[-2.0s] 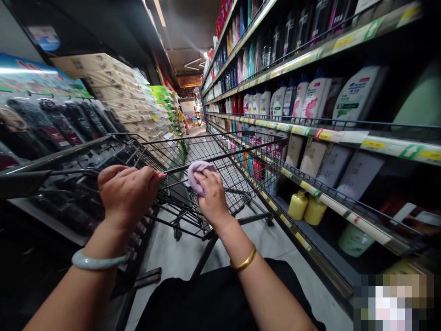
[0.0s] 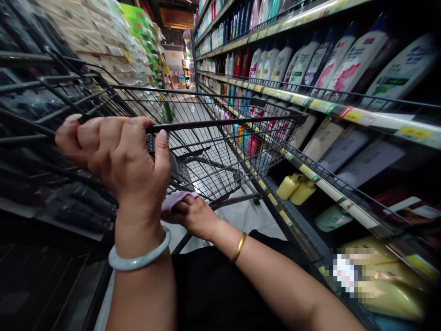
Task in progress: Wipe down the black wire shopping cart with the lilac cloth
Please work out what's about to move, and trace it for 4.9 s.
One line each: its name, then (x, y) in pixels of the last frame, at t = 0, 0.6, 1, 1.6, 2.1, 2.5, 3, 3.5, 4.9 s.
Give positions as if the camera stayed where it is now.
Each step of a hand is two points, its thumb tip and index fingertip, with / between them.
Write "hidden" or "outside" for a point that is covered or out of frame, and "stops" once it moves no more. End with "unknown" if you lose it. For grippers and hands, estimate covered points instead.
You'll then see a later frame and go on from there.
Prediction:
black wire shopping cart: (183, 152) (183, 148) (197, 145) (203, 145) (194, 149) (193, 149) (185, 151) (179, 149) (172, 171)
lilac cloth: (175, 203) (181, 203) (199, 176) (202, 178) (206, 181) (204, 193) (204, 181) (193, 165) (205, 171)
left hand: (165, 137)/(152, 125) (163, 137)/(158, 120) (195, 139)/(192, 117) (198, 134)/(191, 120) (191, 129)/(186, 124) (177, 123)/(170, 127) (170, 125)/(167, 131) (167, 124)/(166, 134) (158, 123)/(159, 127)
right hand: (171, 218)/(163, 217) (183, 208)/(182, 207) (206, 182)/(197, 177) (207, 188)/(202, 186) (212, 183)/(202, 177) (204, 202)/(204, 204) (206, 181)/(199, 181) (199, 172)/(190, 168) (201, 186)/(197, 184)

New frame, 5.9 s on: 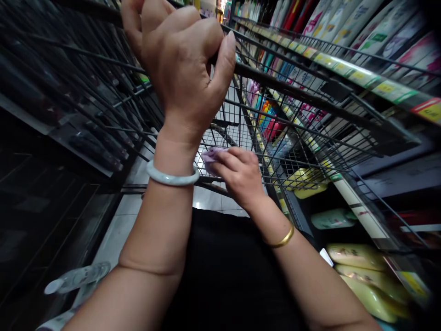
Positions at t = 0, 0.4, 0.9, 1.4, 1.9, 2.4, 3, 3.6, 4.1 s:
black wire shopping cart: (224, 110) (221, 107) (225, 94) (231, 92) (225, 88) (226, 87) (229, 91) (229, 85) (228, 76)
lilac cloth: (214, 158) (211, 156) (223, 140) (225, 139) (231, 137) (226, 161) (228, 155) (239, 153) (239, 149)
left hand: (235, 37)/(207, 68) (229, 30)/(195, 70) (248, 61)/(246, 67) (256, 56)/(251, 74) (255, 54)/(251, 74) (276, 78)/(273, 60) (275, 79)/(272, 85) (262, 75)/(261, 75) (271, 79)/(268, 89)
right hand: (211, 170)/(206, 166) (211, 168)/(204, 164) (220, 157)/(214, 156) (226, 153)/(221, 154) (229, 152)/(225, 154) (216, 171)/(215, 171) (221, 170)/(220, 170) (227, 168)/(226, 171) (227, 161)/(228, 165)

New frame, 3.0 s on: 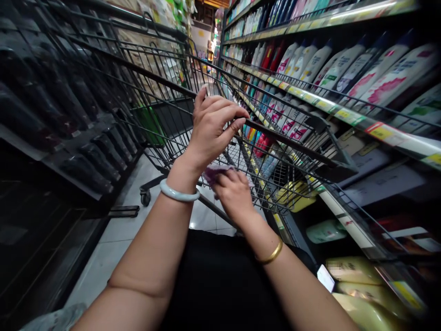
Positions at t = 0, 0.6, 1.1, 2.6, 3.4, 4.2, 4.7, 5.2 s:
black wire shopping cart: (214, 124) (214, 119) (212, 113) (199, 105) (201, 109) (241, 143) (271, 170) (279, 179)
lilac cloth: (218, 174) (228, 172) (227, 168) (261, 151) (228, 198) (255, 220) (267, 249) (271, 270)
left hand: (247, 118)/(248, 119) (238, 114)/(240, 111) (245, 116)/(246, 121) (265, 128)/(251, 140) (242, 131)/(228, 147) (298, 202)/(272, 202) (302, 220)/(259, 238) (283, 226)/(229, 269)
right hand: (212, 188)/(211, 188) (217, 186)/(217, 189) (217, 179)/(218, 183) (240, 184)/(238, 168) (229, 234)/(224, 227) (237, 256)/(224, 247) (267, 242)/(283, 228) (262, 266)/(289, 260)

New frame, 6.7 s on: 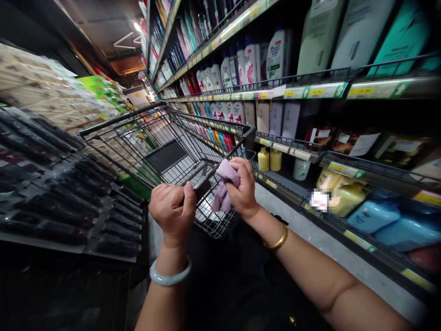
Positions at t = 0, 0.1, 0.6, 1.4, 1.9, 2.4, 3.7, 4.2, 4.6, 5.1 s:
black wire shopping cart: (178, 164) (180, 164) (180, 164) (193, 160) (194, 155) (192, 155) (189, 160) (190, 159) stops
lilac cloth: (225, 183) (227, 185) (226, 183) (253, 165) (236, 176) (232, 185) (237, 188) (231, 194) (230, 201) (237, 205)
left hand: (189, 184)/(184, 210) (188, 186)/(183, 211) (203, 174)/(202, 180) (223, 171)/(211, 183) (218, 167)/(205, 178) (214, 167)/(201, 175) (204, 165)/(194, 174) (204, 165)/(194, 174) (202, 166)/(192, 174) (197, 166)/(189, 173)
right hand: (229, 181)/(226, 170) (230, 183)/(229, 172) (225, 193)/(219, 185) (254, 168)/(255, 156) (241, 179)/(234, 167) (236, 192)/(227, 182) (240, 197)/(230, 189) (235, 200)/(225, 192) (235, 204)/(224, 202) (241, 203)/(230, 198)

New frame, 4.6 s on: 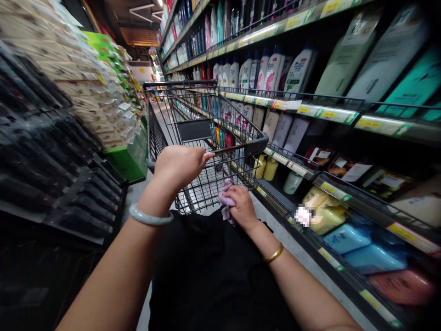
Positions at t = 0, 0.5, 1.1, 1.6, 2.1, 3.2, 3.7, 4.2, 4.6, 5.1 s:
black wire shopping cart: (200, 143) (198, 141) (192, 142) (185, 140) (183, 140) (190, 133) (186, 133) (184, 141) stops
lilac cloth: (226, 198) (232, 202) (236, 172) (227, 166) (225, 159) (209, 170) (203, 154) (205, 159) (204, 157) (209, 166)
left hand: (212, 154)/(196, 161) (206, 153)/(192, 159) (199, 151)/(181, 161) (179, 149)/(168, 159) (183, 133)/(180, 143) (205, 145)/(185, 155) (191, 152)/(171, 168) (186, 164)/(165, 181) (180, 171)/(164, 186) (181, 171)/(165, 184)
right hand: (230, 201)/(220, 197) (236, 201)/(227, 195) (244, 174)/(237, 165) (237, 168)/(228, 156) (230, 160)/(227, 147) (212, 166)/(211, 154) (202, 161)/(204, 145) (203, 164)/(203, 151) (204, 162)/(202, 151) (209, 160)/(211, 150)

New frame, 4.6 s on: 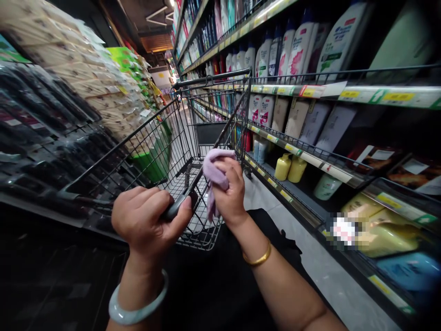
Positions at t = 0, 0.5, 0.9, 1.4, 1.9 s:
black wire shopping cart: (187, 163) (191, 163) (193, 156) (190, 157) (191, 153)
lilac cloth: (216, 173) (223, 182) (215, 190) (164, 179) (157, 171)
left hand: (186, 197)/(167, 217) (187, 196)/(168, 215) (231, 246)/(219, 180) (172, 186)/(171, 170) (169, 161)/(172, 156)
right hand: (217, 178)/(213, 166) (222, 174)/(224, 162) (202, 189)/(203, 156) (204, 178)/(212, 157) (203, 177)/(212, 155)

